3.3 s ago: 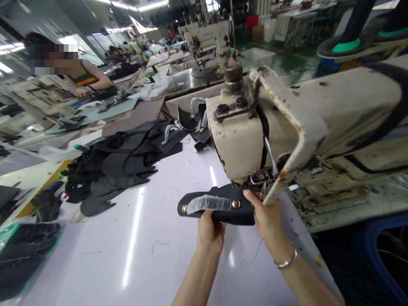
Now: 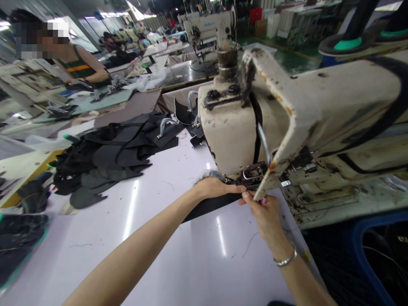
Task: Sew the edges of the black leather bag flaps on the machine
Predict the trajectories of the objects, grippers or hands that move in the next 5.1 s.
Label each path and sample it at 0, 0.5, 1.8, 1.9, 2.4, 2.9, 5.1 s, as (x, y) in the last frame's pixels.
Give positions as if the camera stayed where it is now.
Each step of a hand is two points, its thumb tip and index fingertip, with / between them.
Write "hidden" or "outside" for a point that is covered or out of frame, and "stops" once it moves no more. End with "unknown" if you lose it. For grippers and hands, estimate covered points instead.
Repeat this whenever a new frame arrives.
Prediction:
black leather flap with wrapped handle: (212, 203) (209, 201) (203, 217) (205, 224) (246, 245) (260, 238) hidden
pink thread snips: (263, 201) (262, 198) (253, 193) (252, 193) (262, 194) (264, 189) outside
left hand: (247, 188)/(252, 181) (239, 185)/(234, 180) (238, 182)/(236, 189) (237, 180)/(236, 192) (237, 184)/(240, 187) (236, 182)/(241, 184) unknown

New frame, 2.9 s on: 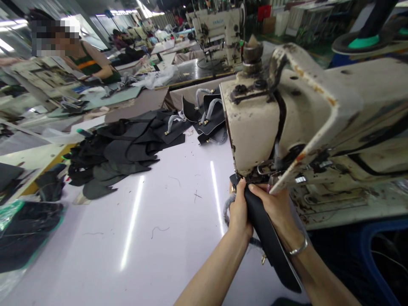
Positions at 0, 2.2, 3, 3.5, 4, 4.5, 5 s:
black leather flap with wrapped handle: (266, 234) hidden (224, 178) stops
black leather flap with wrapped handle: hidden hidden outside (361, 302) (229, 284) (218, 197) (225, 172)
pink thread snips: (270, 187) hidden outside outside outside (275, 219) (266, 194)

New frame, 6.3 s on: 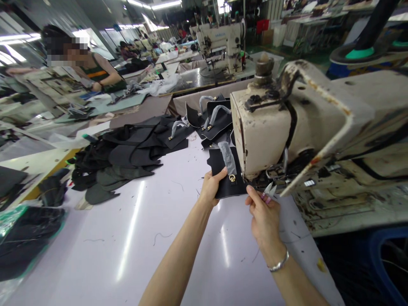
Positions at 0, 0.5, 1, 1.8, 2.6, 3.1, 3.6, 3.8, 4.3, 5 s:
black leather flap with wrapped handle: (229, 182) (229, 182) (229, 182) (229, 182) (229, 182) (231, 181) (223, 172) (223, 172) (205, 90) (233, 85)
black leather flap with wrapped handle: (227, 170) (225, 170) (222, 178) (229, 213) (236, 206) (215, 221) (215, 221) (215, 221) (215, 221) (235, 208)
pink thread snips: (268, 193) (262, 193) (263, 194) (271, 209) (272, 198) (241, 206) (237, 187) (236, 187) (252, 214) (281, 210)
left hand: (232, 169)/(229, 170) (228, 170)/(225, 170) (225, 176)/(222, 173) (239, 212)/(234, 211) (282, 245)/(278, 263) (228, 176)/(230, 175) (217, 176)/(220, 176) (214, 174)/(216, 176) (214, 136)/(216, 115) (252, 220)/(268, 227)
right hand: (247, 186)/(252, 202) (243, 183)/(253, 201) (245, 183)/(253, 200) (255, 200)/(260, 216) (257, 193)/(265, 211) (241, 194)/(227, 200) (237, 182)/(232, 182) (235, 181)/(233, 184) (254, 202)/(240, 212) (268, 206)/(267, 216)

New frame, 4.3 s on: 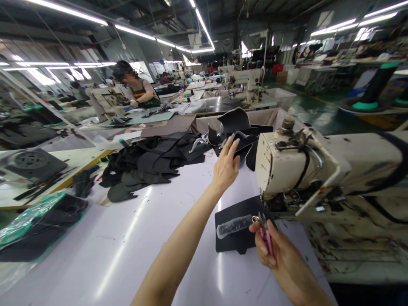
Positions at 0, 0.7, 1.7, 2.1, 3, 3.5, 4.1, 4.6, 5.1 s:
black leather flap with wrapped handle: (233, 122) (256, 120) stops
black leather flap with wrapped handle: (239, 225) (246, 227) (248, 228) (248, 227) (249, 224) (234, 229) (234, 225) (235, 224) (236, 215)
pink thread snips: (265, 233) (293, 237) (293, 237) (292, 245) (290, 240) (287, 239) (286, 234) (283, 228) (280, 221)
left hand: (234, 157)/(239, 140) (262, 243)/(278, 256) (264, 234)/(269, 254) (264, 233)/(269, 256) (245, 237)/(244, 222) (266, 211)/(261, 207) (269, 210)/(256, 215) (266, 207)/(259, 202) (263, 209)/(259, 203)
right hand: (268, 221)/(253, 230) (279, 230)/(278, 242) (281, 236)/(275, 245) (275, 241)/(274, 243) (272, 232)/(278, 253) (271, 232)/(277, 253) (270, 227)/(275, 248) (267, 221)/(272, 240) (266, 211)/(270, 230)

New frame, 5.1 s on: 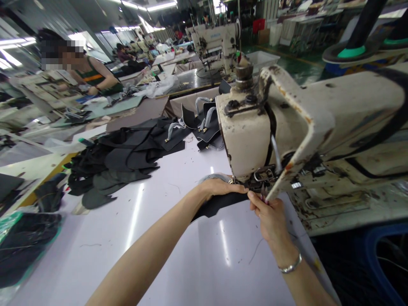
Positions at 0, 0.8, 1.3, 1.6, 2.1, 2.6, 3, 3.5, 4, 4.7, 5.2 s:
black leather flap with wrapped handle: (217, 202) (216, 199) (214, 200) (214, 206) (238, 239) (263, 240) (267, 242) (260, 246) (260, 242) (254, 234) (260, 240)
pink thread snips: (263, 199) (257, 199) (256, 197) (256, 196) (261, 196) (265, 199) (268, 202) (273, 207) (272, 211) (276, 213) (284, 213)
left hand: (246, 189)/(243, 184) (245, 188)/(247, 183) (246, 186)/(247, 180) (245, 185)/(243, 183) (242, 186)/(243, 188) (245, 191)/(246, 193) (250, 194)/(257, 195) (231, 237)/(228, 222) (258, 223)/(253, 213) (255, 225)/(239, 204) (246, 195)/(252, 199)
right hand: (248, 192)/(254, 209) (243, 191)/(243, 202) (243, 188)/(251, 208) (243, 187)/(245, 205) (245, 189)/(252, 208) unknown

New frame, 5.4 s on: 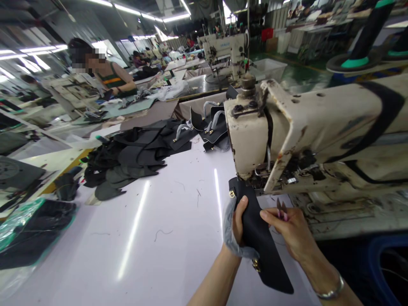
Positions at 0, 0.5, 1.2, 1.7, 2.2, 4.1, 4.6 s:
black leather flap with wrapped handle: (258, 235) (255, 223) (252, 213) (252, 210) (250, 207) (244, 204) (237, 200)
pink thread snips: (282, 212) (277, 202) (271, 193) hidden hidden hidden hidden
left hand: (246, 193)/(254, 197) (243, 183)/(251, 181) (246, 182)/(248, 179) (247, 181)/(248, 181) (249, 180)/(248, 175) (250, 181)/(249, 174) unknown
right hand: (260, 212)/(271, 228) (256, 201)/(264, 213) (254, 191)/(257, 202) (254, 187)/(257, 199) (253, 186)/(258, 202) (251, 186)/(255, 199) (249, 187)/(253, 199)

